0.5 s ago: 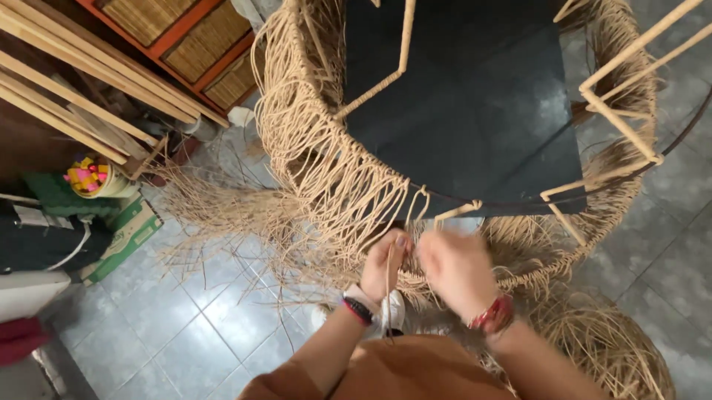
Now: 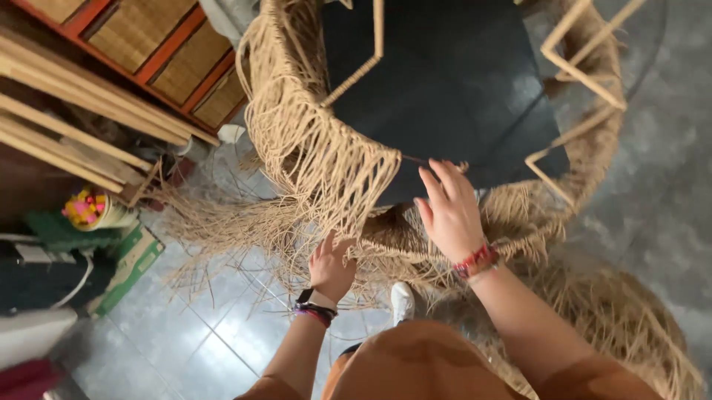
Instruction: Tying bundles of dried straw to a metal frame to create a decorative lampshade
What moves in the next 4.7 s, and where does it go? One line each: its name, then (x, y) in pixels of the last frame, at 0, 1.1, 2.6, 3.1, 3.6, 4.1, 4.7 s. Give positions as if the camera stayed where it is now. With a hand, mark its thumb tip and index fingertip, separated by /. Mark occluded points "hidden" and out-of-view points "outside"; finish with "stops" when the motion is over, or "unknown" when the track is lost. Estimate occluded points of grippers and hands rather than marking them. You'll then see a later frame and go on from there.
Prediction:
left hand: (352, 262)/(355, 240) outside outside outside outside outside outside
right hand: (418, 197)/(420, 172) outside outside outside outside outside outside

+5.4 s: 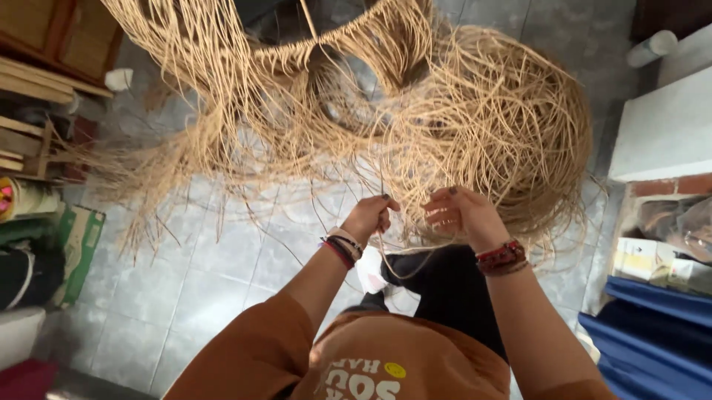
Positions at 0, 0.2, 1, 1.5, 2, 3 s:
dried straw strand: (403, 273) (411, 260) (421, 232) (396, 260) (381, 238) (382, 170)
left hand: (386, 196)/(396, 206) (387, 201)/(399, 208) (403, 226)/(412, 220) (326, 202)/(338, 202) (376, 256)/(384, 233) (337, 166)/(350, 166)
right hand: (452, 189)/(432, 197) (447, 193)/(431, 202) (429, 237)/(429, 242) (441, 256)/(434, 266) (394, 240)/(399, 260) (411, 196)/(399, 214)

